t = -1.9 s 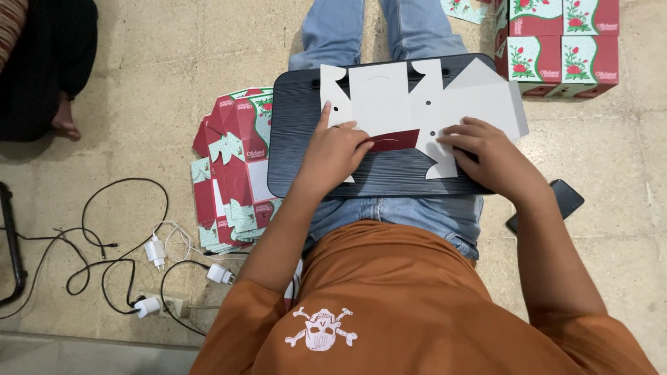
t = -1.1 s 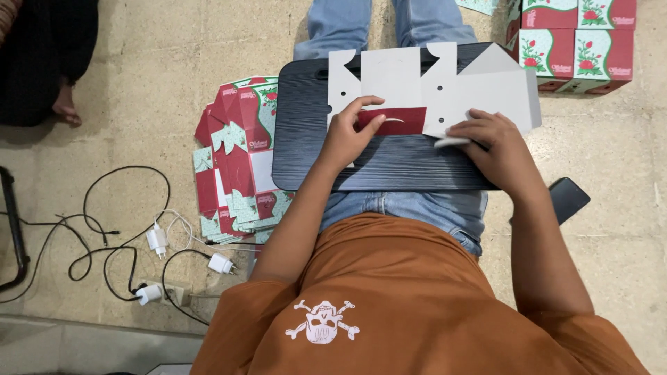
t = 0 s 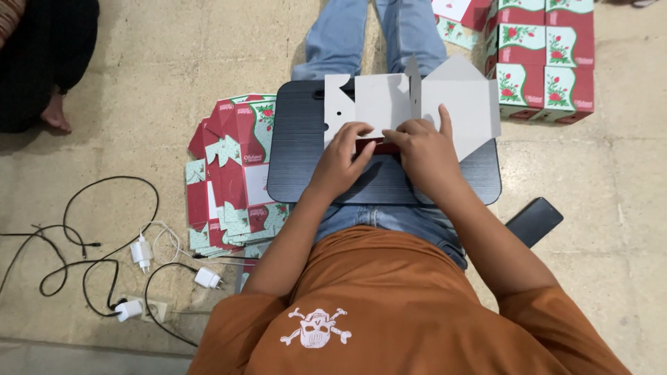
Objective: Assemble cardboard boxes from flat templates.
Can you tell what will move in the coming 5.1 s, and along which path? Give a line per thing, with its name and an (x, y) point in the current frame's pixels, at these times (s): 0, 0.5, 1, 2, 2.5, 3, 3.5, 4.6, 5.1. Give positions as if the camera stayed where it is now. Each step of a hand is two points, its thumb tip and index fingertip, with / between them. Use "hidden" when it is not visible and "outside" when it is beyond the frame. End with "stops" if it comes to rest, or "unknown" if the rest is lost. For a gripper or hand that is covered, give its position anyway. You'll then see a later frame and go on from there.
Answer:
red and green floral cardboard box: (396, 112) (389, 107) (388, 103) (387, 108) (386, 103) (387, 103) (391, 102) (380, 126) (377, 126)
left hand: (373, 142)/(373, 130) (343, 184)/(348, 161) (359, 146)/(365, 128) (360, 136)/(367, 121) (364, 139)/(372, 126) (368, 140)/(372, 132) (381, 144)/(390, 124) (326, 123)/(345, 127) (327, 131)/(328, 111)
right hand: (405, 140)/(388, 135) (401, 135)/(387, 129) (398, 137)/(384, 132) (406, 137)/(390, 126) (408, 129)/(400, 122) (400, 136)/(391, 129) (392, 140)/(386, 130) (430, 125)/(424, 102) (379, 169)/(383, 146)

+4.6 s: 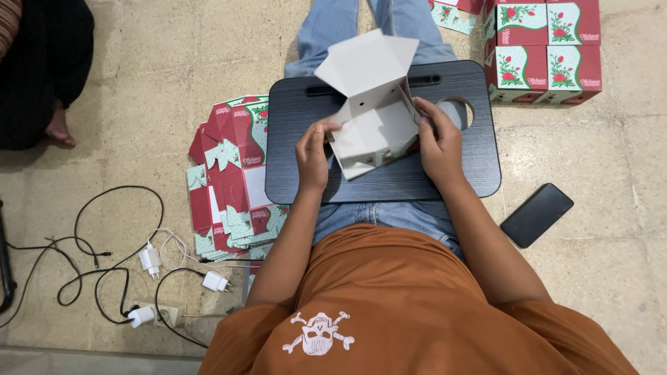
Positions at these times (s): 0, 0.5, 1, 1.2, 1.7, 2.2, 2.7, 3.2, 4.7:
red and green floral cardboard box: (373, 125) (371, 125) (358, 115) (361, 116) (367, 112) (364, 117) (355, 124) (353, 124) (359, 120)
left hand: (318, 125)/(339, 127) (321, 132)/(320, 112) (310, 133)/(309, 128) (325, 144)/(325, 123) (347, 167)/(349, 138) (345, 155)/(343, 152) (350, 172)/(336, 165) (357, 149)/(366, 144) (352, 154)/(354, 150)
right hand: (425, 121)/(417, 98) (375, 168)/(377, 145) (386, 152)/(372, 151) (381, 161)/(377, 150) (417, 133)/(405, 150) (422, 132)/(409, 151) (413, 133)/(408, 153) (389, 157)/(395, 151) (390, 133)/(394, 141)

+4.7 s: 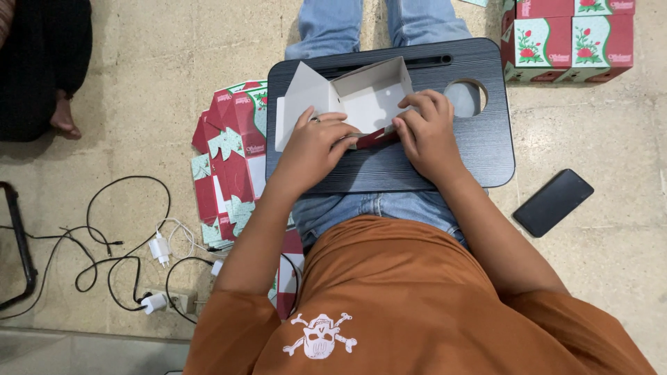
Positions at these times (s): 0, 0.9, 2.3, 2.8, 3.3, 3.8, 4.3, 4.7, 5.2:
red and green floral cardboard box: (363, 104) (363, 101) (372, 94) (385, 128) (391, 107) (398, 73) (371, 81) (368, 77) (371, 71)
left hand: (356, 141)/(358, 136) (348, 139)/(353, 135) (373, 135)/(388, 121) (343, 130)/(348, 138) (349, 98)/(348, 83) (406, 134)/(358, 76) (372, 110)/(333, 71) (364, 107)/(326, 73) (374, 109)/(324, 70)
right hand: (396, 117)/(400, 126) (399, 112)/(401, 122) (392, 120)/(392, 118) (466, 93)/(479, 70) (413, 70)/(414, 50) (429, 65)/(454, 24) (414, 83)/(412, 36) (438, 70)/(419, 39) (413, 58)/(415, 68)

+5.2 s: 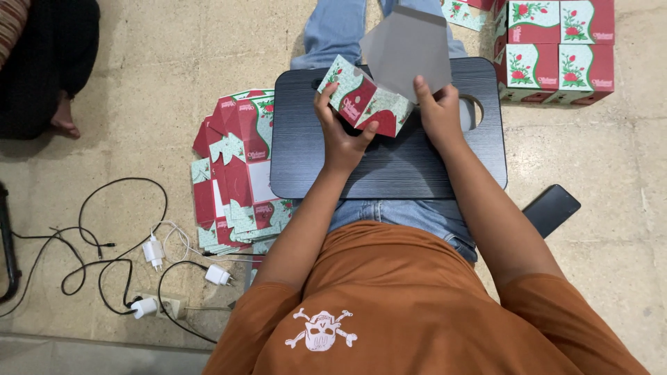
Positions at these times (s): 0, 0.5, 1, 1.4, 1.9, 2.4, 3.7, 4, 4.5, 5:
red and green floral cardboard box: (377, 89) (395, 131) (393, 137) (393, 132) (386, 139) (404, 158) (388, 155) (379, 162) stops
left hand: (379, 124)/(333, 85) (332, 96)/(338, 90) (358, 103)/(361, 104) (355, 101)/(360, 104) (350, 100)/(356, 101) (373, 118)/(362, 135) (360, 104)/(352, 86) (368, 106)/(366, 118) (372, 108)/(375, 114) (370, 108)/(372, 112)
right hand: (417, 78)/(418, 87) (401, 85)/(410, 78) (447, 68)/(403, 71) (399, 97)/(401, 104) (401, 105)/(405, 115) (428, 72)/(437, 96) (396, 101)/(395, 98) (384, 112)/(389, 111) (383, 112)/(384, 115) (382, 111)/(382, 114)

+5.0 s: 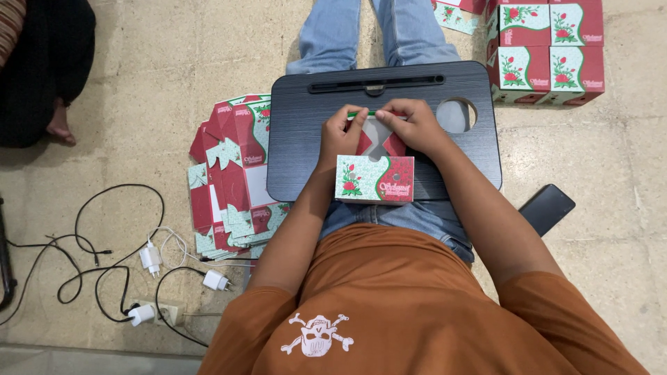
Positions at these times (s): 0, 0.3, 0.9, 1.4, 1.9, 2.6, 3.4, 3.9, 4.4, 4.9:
red and green floral cardboard box: (375, 165) (375, 160) (379, 151) (396, 101) (402, 94) (377, 87) (380, 110) (370, 95) (367, 96) (375, 87)
left hand: (365, 110)/(368, 114) (339, 101)/(357, 110) (335, 100)/(338, 100) (329, 117)/(332, 86) (397, 156)/(345, 86) (361, 122)/(325, 86) (347, 121)/(342, 84) (353, 117)/(323, 82) (361, 122)/(328, 82) (385, 128)/(337, 86)
right hand: (378, 113)/(378, 117) (388, 94)/(377, 98) (374, 124)/(382, 89) (441, 75)/(458, 68) (449, 73)/(466, 70) (441, 94)/(441, 54) (450, 69)/(414, 66) (409, 92)/(420, 59) (391, 106)/(395, 68) (418, 103)/(398, 74)

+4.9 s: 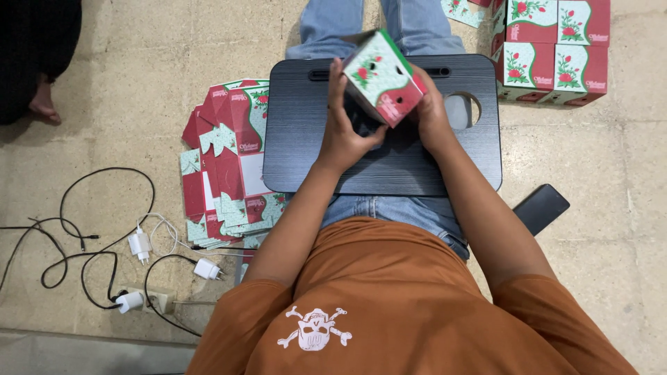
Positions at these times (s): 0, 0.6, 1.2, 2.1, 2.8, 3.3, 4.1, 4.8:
red and green floral cardboard box: (381, 79) (367, 79) (390, 93) (382, 87) (363, 76) (372, 70) (551, 106) (522, 119)
left hand: (390, 122)/(344, 77) (388, 122)/(323, 69) (400, 138)/(350, 75) (399, 127)/(344, 74) (356, 108)/(324, 78) (368, 107)/(324, 63) (369, 111)/(377, 102) (372, 111)/(381, 105)
right hand: (426, 98)/(405, 66) (414, 91)/(398, 75) (418, 79)/(410, 69) (434, 94)/(395, 57) (387, 104)/(378, 77) (359, 133)/(378, 73) (568, 137)/(579, 105) (495, 145)/(518, 125)

